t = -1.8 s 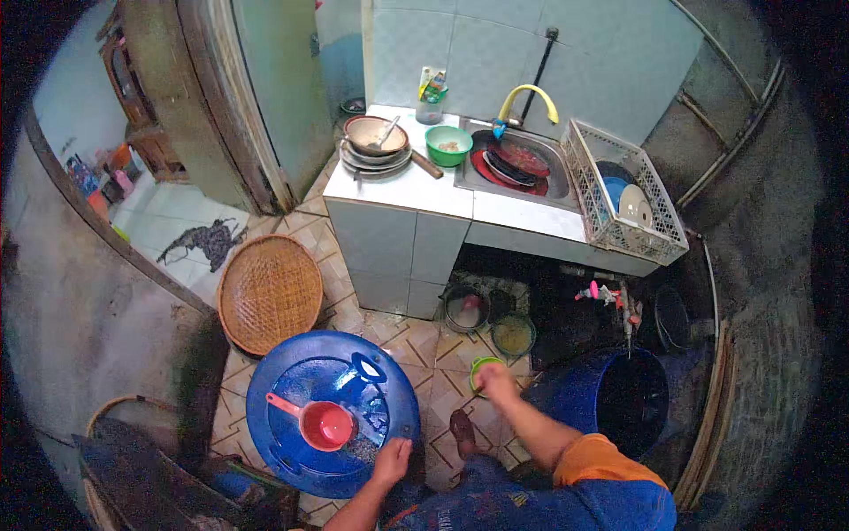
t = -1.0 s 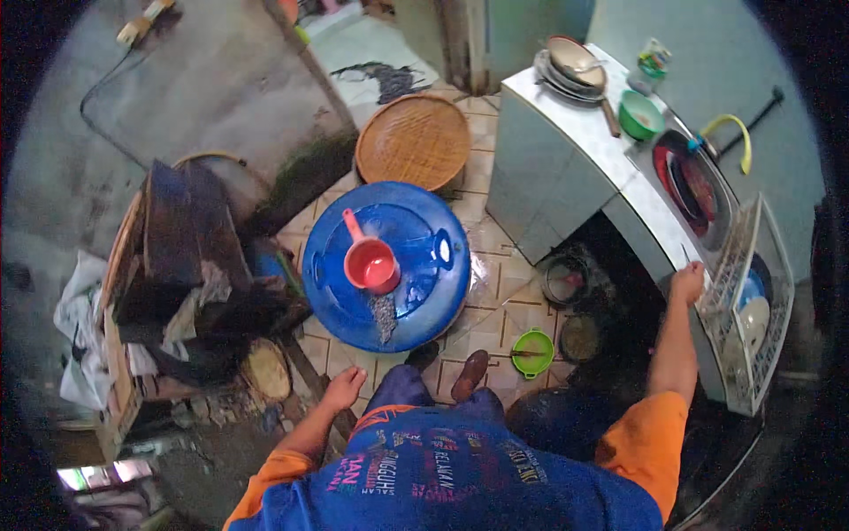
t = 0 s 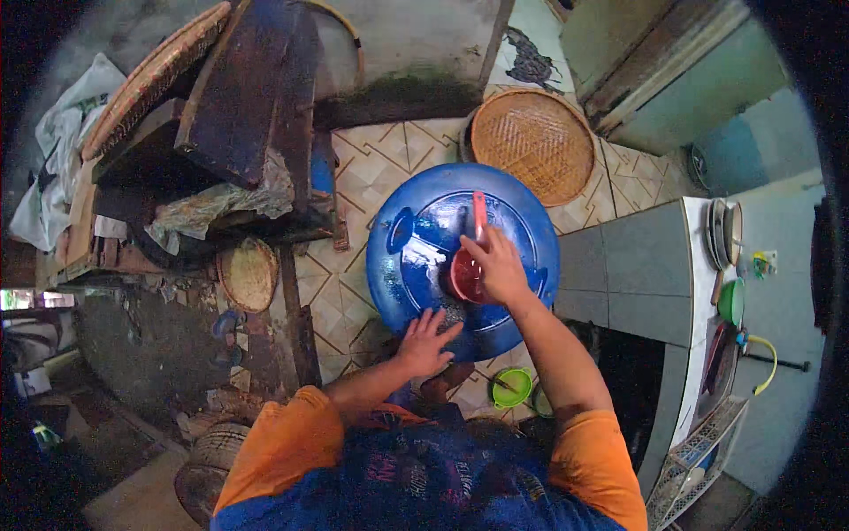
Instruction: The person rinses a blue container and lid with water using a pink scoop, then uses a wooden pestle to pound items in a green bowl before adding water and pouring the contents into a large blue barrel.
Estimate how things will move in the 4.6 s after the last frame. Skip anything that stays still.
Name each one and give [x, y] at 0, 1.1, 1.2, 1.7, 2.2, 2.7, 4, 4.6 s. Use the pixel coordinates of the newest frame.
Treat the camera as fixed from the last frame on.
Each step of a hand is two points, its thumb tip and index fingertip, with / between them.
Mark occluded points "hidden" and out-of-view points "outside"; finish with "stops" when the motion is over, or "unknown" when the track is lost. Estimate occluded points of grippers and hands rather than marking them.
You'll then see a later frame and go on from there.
pink plastic water scoop: [468, 269] [549, 333] [559, 349] [547, 528] [481, 505] [509, 524] [527, 376] [559, 349]
large container with round blue lid: [462, 260] [469, 258] [470, 262] [483, 282] [506, 302] [539, 325] [529, 293] [521, 282]
steel wool scrubber: [451, 312] [432, 300] [435, 299] [479, 302] [461, 337] [643, 357] [701, 353] [701, 353]
left hand: [451, 352]/[458, 321] [427, 314]/[432, 287] [425, 315]/[430, 285] [479, 308]/[477, 286] [462, 342]/[454, 318] [643, 368]/[634, 334] [492, 352]/[512, 339] [517, 336]/[537, 321]
right hand: [480, 267]/[464, 237] [531, 377]/[552, 365] [533, 393]/[551, 385] outside [466, 496]/[465, 497] outside/[491, 530] [514, 422]/[513, 417] [538, 389]/[544, 382]

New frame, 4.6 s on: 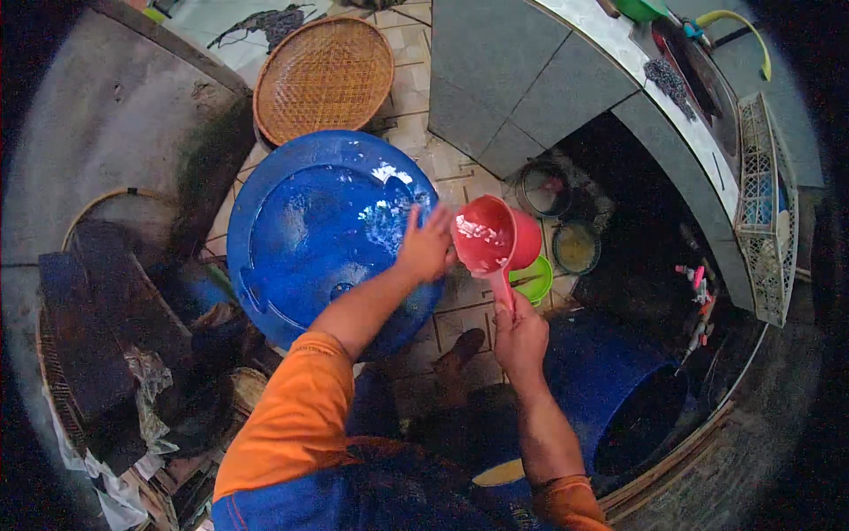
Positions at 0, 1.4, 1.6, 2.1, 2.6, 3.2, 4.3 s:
pink plastic water scoop: [495, 238] [517, 236] [520, 242] [540, 226] [543, 230] [508, 203] [496, 153]
large container with round blue lid: [337, 243] [364, 238] [381, 232] [407, 226] [389, 218] [371, 230] [369, 229]
left hand: [454, 256]/[460, 223] [469, 310]/[478, 292] [470, 327]/[487, 309] [500, 269]/[487, 204] [472, 272]/[487, 218] [463, 252]/[470, 221] [468, 207]/[461, 170]
right hand: [502, 307]/[506, 290] [525, 303]/[531, 290] [526, 306]/[533, 292] [541, 294]/[548, 281] [546, 295]/[550, 283] [511, 275]/[516, 261] [508, 241]/[513, 225]

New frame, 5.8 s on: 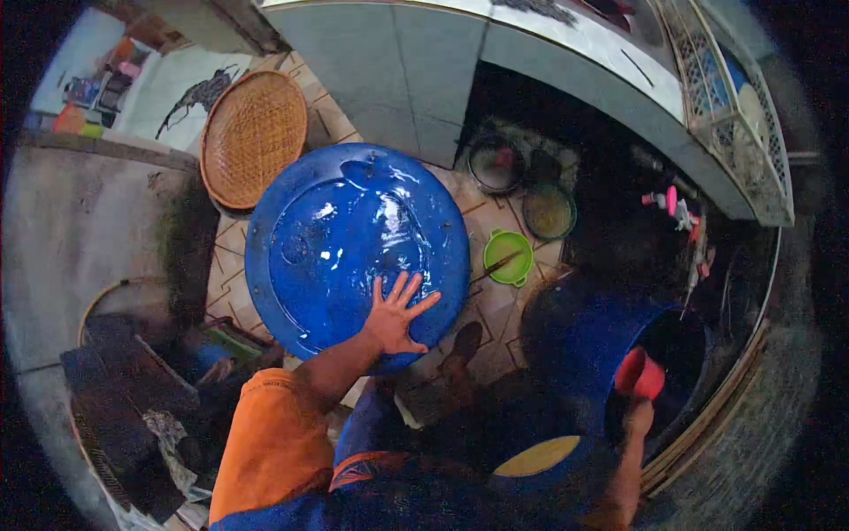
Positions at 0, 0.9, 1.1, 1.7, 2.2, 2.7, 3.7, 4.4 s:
pink plastic water scoop: [639, 376] [671, 370] [593, 310] [429, 223] [415, 169] [426, 184] [445, 175] [495, 193]
large container with round blue lid: [357, 256] [365, 253] [352, 259] [320, 279] [316, 275] [318, 278] [329, 265] [334, 264]
left hand: [423, 350]/[438, 293] [474, 261]/[461, 213] [460, 274]/[456, 224] [418, 280]/[419, 247] [407, 215]/[381, 182] [421, 243]/[409, 211] [444, 259]/[421, 212] [443, 250]/[433, 210]
right hand: [630, 397]/[636, 399] [660, 443]/[660, 434] [607, 386]/[607, 374] [456, 290]/[460, 272] [442, 242]/[452, 223] [456, 253]/[461, 236] [471, 249]/[478, 230] [515, 289]/[521, 269]

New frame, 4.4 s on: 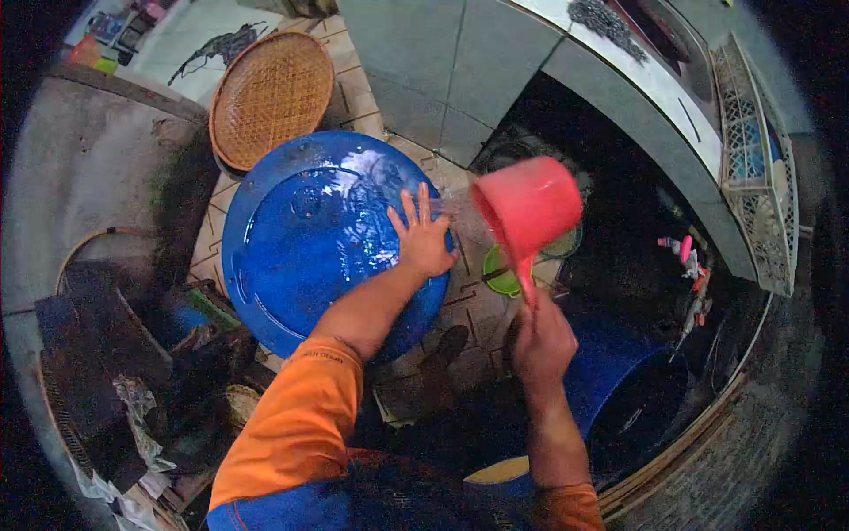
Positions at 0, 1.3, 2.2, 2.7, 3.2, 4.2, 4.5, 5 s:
pink plastic water scoop: [527, 208] [623, 383] [638, 417] [633, 398] [487, 271] [463, 181] [453, 175] [577, 260]
large container with round blue lid: [337, 248] [329, 254] [283, 266] [298, 265] [317, 248] stops
left hand: [453, 253]/[450, 210] [410, 324]/[392, 265] [367, 336]/[342, 285] [372, 357]/[370, 304] [410, 338]/[423, 303] [443, 279]/[442, 241] [431, 196]/[422, 158] [435, 237]/[428, 200]
right hand: [528, 309]/[538, 290] [611, 398]/[615, 403] [634, 467]/[628, 460] [623, 471]/[619, 460] [511, 348]/[516, 333] [477, 274]/[486, 252] [476, 279]/[484, 256] [561, 356]/[577, 341]

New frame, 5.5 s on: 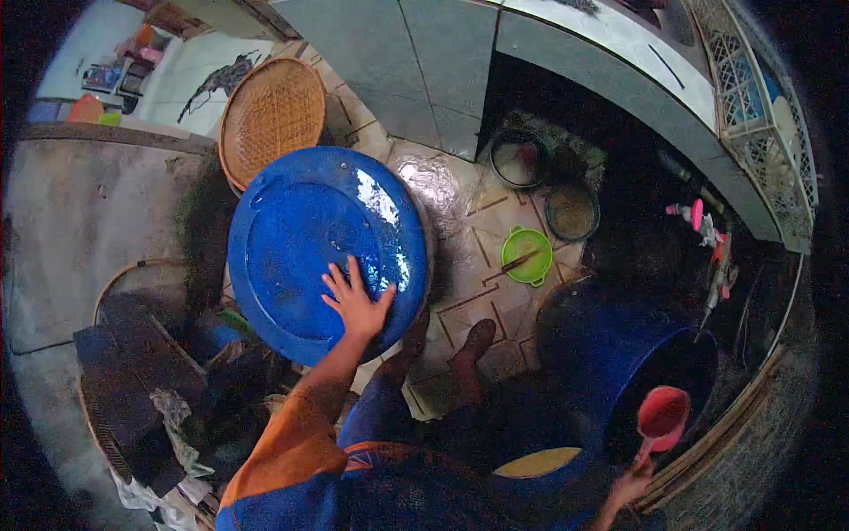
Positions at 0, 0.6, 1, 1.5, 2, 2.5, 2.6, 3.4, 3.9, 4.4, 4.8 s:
pink plastic water scoop: [663, 417] [650, 373] [707, 403] [467, 198] [307, 107] [256, 114] [252, 117] [528, 267] [603, 283] [659, 393] [630, 364]
large container with round blue lid: [328, 255] [324, 258] [326, 256] [339, 247] [354, 248] [354, 249] [355, 250] [339, 250] [349, 248] [338, 252] [342, 251]
left hand: [398, 293]/[359, 259] [413, 304]/[385, 257] [422, 332]/[415, 277] [397, 231]/[389, 196] [356, 150]/[338, 125] [335, 134]/[313, 112] [334, 135]/[314, 114] [291, 305]/[274, 307] [300, 307]/[285, 315] [401, 351]/[374, 321] [391, 367]/[375, 342]
right hand: [641, 453]/[644, 453] [649, 402]/[642, 403] [681, 461]/[678, 452] [511, 265]/[523, 259] [344, 157]/[343, 142] [310, 157]/[301, 150] [307, 159]/[298, 154] [532, 346]/[547, 335] [588, 371]/[597, 366] [648, 414]/[653, 418] [623, 365]/[622, 367]

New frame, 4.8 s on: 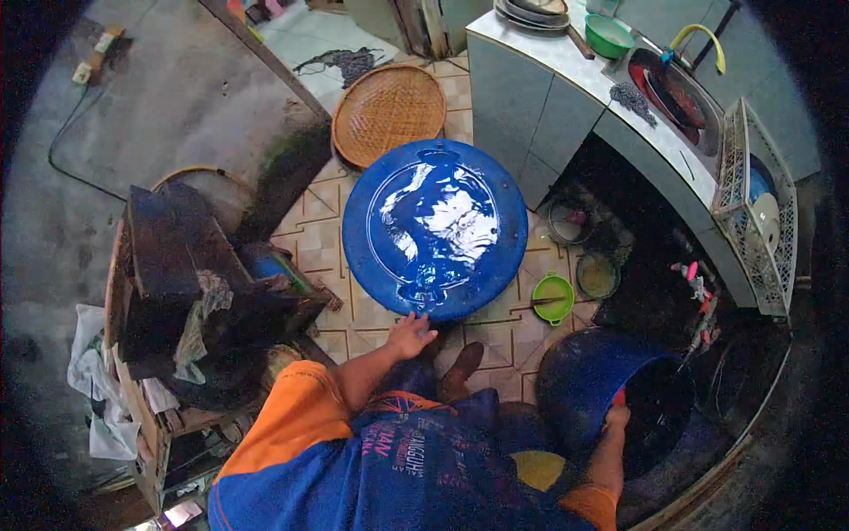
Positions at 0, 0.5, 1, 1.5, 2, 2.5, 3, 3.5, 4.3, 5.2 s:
pink plastic water scoop: [620, 398] [653, 416] [512, 311] [414, 243] [407, 211] [497, 163] [634, 123] [682, 134] stops
large container with round blue lid: [434, 231] [434, 231] [431, 232] [427, 230] [429, 232] [430, 226] [431, 226] [433, 226] [448, 243] [365, 210]
left hand: [438, 335]/[426, 315] [419, 314]/[400, 289] [396, 249]/[383, 231] [394, 234]/[381, 216] [404, 233]/[385, 213] [405, 233]/[381, 212] unknown
right hand: [615, 397]/[612, 400] [643, 454]/[641, 449] [544, 370]/[549, 366] [453, 294]/[458, 287] [431, 263]/[436, 250] [512, 229]/[518, 227] [656, 209]/[654, 199] [712, 181]/[704, 175] [533, 271]/[516, 276] [379, 277]/[426, 264]

